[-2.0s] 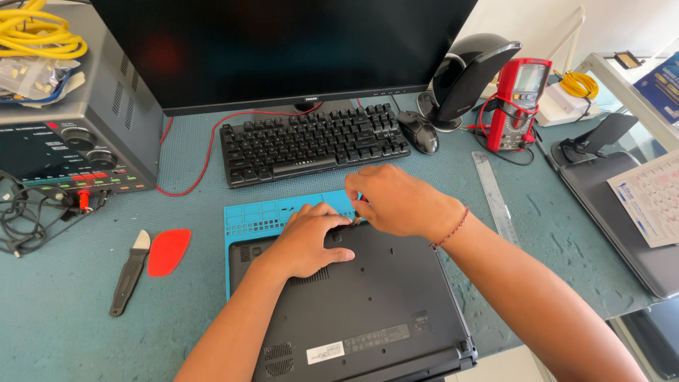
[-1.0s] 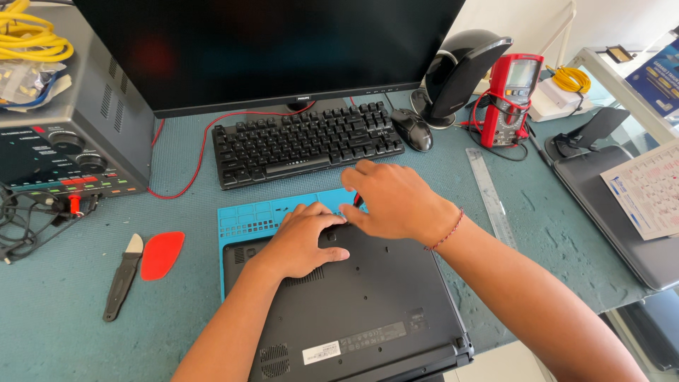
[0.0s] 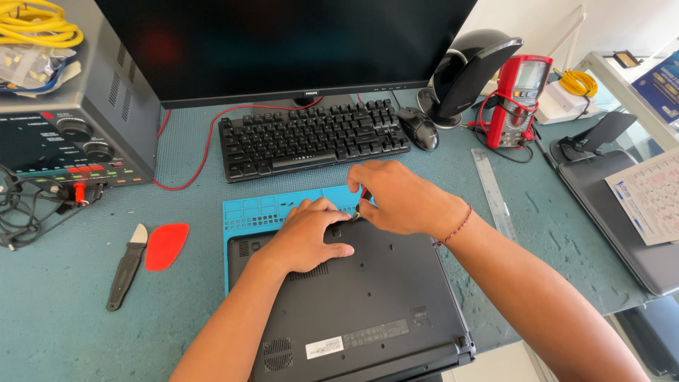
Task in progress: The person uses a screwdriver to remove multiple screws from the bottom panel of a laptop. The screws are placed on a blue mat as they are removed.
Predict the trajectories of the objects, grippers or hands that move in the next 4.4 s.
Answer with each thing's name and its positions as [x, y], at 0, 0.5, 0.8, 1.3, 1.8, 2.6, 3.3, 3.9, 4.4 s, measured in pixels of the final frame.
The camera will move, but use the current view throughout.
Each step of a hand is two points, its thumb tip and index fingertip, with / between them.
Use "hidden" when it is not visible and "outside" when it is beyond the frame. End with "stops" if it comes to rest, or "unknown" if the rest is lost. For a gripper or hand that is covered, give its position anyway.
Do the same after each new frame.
black and red screwdriver with brass collar: [364, 198] [363, 199] [363, 198] [363, 197] [365, 197] [374, 177] [435, 190] [447, 188] [445, 188]
left hand: [349, 251]/[346, 220] [349, 251]/[346, 220] [349, 252]/[345, 221] [348, 252]/[345, 220] [348, 251]/[344, 219] [298, 194]/[304, 194] [324, 210]/[324, 202] [417, 228]/[414, 206] [417, 227]/[419, 210]
right hand: [364, 201]/[358, 193] [367, 201]/[357, 194] [363, 197]/[357, 188] [363, 195]/[356, 192] [362, 192]/[359, 187] [380, 167]/[378, 165] [435, 184]/[440, 180] [444, 182]/[453, 180] [440, 184]/[450, 180]

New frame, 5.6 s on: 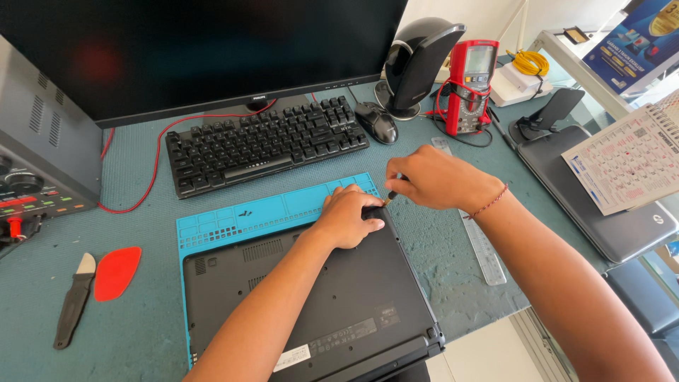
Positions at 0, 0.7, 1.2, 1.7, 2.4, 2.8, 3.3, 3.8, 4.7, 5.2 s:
right hand: [392, 185]/[397, 185] [396, 200]/[384, 189] [391, 184]/[396, 179] [395, 181]/[394, 178] [395, 183]/[399, 178] [390, 182]/[395, 178] [396, 186]/[390, 180] [394, 189]/[392, 177] [400, 188]/[390, 176] [392, 187]/[398, 180]

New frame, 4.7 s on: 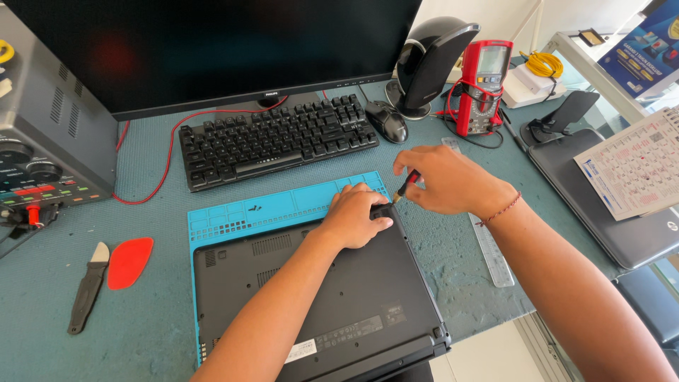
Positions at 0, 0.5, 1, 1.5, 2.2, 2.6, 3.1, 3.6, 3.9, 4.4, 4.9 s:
black and red screwdriver with brass collar: [406, 184] [406, 187] [407, 187] [408, 186] [416, 175] [399, 239] [393, 249] [392, 236] [396, 223] [443, 222] [432, 219]
left hand: [386, 223]/[384, 204] [387, 223]/[385, 204] [386, 222]/[385, 203] [387, 214]/[387, 204] [382, 202]/[385, 200] [343, 206]/[344, 209] [247, 208]/[246, 216] [243, 224]/[241, 224] [350, 274]/[349, 242] [397, 265]/[405, 227] [397, 262]/[413, 228]
right hand: [409, 187]/[400, 174] [401, 185]/[408, 178] [409, 190]/[404, 183] [405, 183]/[411, 183] [417, 169]/[423, 163] [405, 229]/[397, 233] [401, 237]/[393, 241] [402, 217]/[393, 228] [411, 208]/[403, 216] [449, 218]/[451, 214] [430, 217]/[435, 215]

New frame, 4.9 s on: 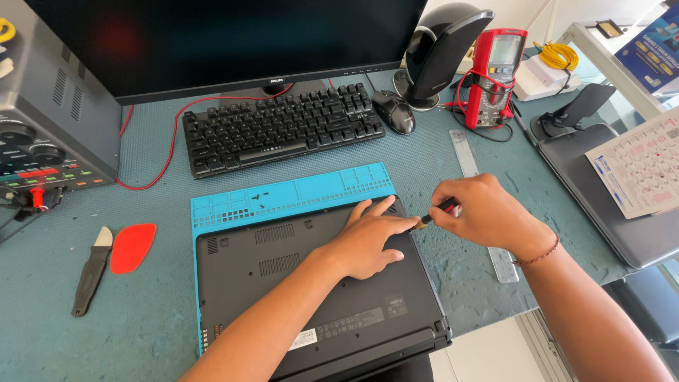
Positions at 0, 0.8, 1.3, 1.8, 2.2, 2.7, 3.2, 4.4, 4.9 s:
black and red screwdriver with brass collar: [436, 212] [427, 220] stops
left hand: [399, 255]/[416, 221] [401, 255]/[408, 218] [400, 255]/[403, 224] stops
right hand: [434, 211]/[439, 208] [433, 227]/[432, 226] [423, 226]/[424, 214] [419, 219]/[425, 211] [428, 228]/[422, 214] [418, 221]/[422, 210] [418, 214]/[423, 206] [423, 211]/[422, 203] [430, 226]/[420, 208]

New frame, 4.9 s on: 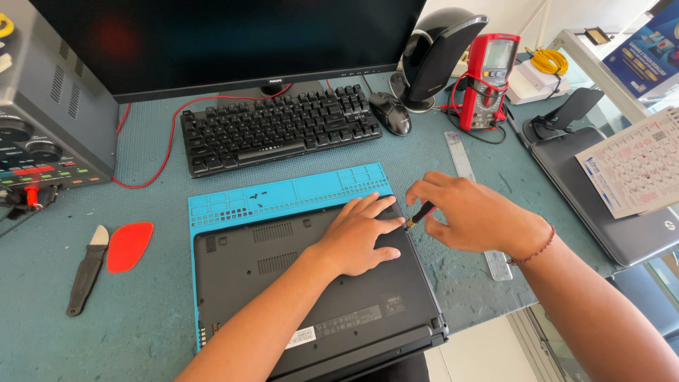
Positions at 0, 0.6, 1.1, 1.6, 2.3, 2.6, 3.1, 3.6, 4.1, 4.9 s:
black and red screwdriver with brass collar: [422, 212] [424, 211] [425, 207] [422, 203] [390, 230] [389, 228] [370, 239] [347, 240] [342, 240] [342, 249]
left hand: [396, 254]/[399, 223] [396, 254]/[399, 223] [397, 253]/[400, 221] [387, 227]/[387, 224] [255, 199]/[251, 201] [259, 198]/[255, 203] [322, 265]/[333, 243] [324, 266]/[336, 250] [323, 264]/[335, 248] [326, 268]/[336, 250]
right hand: [427, 223]/[417, 206] [421, 209]/[418, 204] [428, 198]/[427, 193] [430, 192]/[425, 189] [406, 224]/[393, 222] [407, 223]/[394, 223] [378, 237]/[371, 233] [348, 237]/[367, 240] [351, 242]/[358, 238] [349, 252]/[350, 252]

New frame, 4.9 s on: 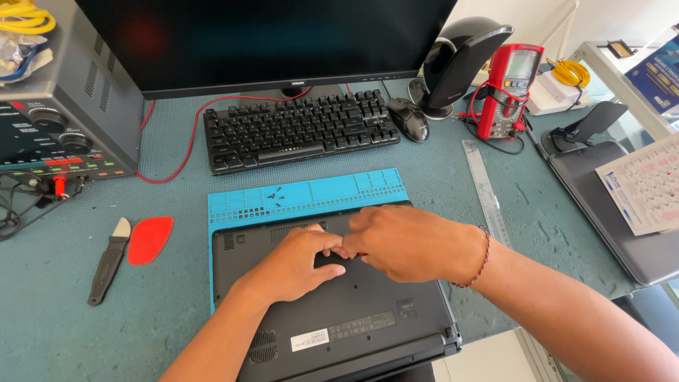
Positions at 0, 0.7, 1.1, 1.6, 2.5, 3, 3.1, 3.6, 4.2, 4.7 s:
right hand: [366, 256]/[366, 257] [362, 256]/[360, 257] [367, 250]/[354, 248] [353, 256]/[353, 243] [348, 245]/[356, 240] [369, 253]/[348, 248] [345, 249]/[352, 238] [347, 243]/[356, 237] [354, 256]/[348, 243] [348, 241]/[357, 237]

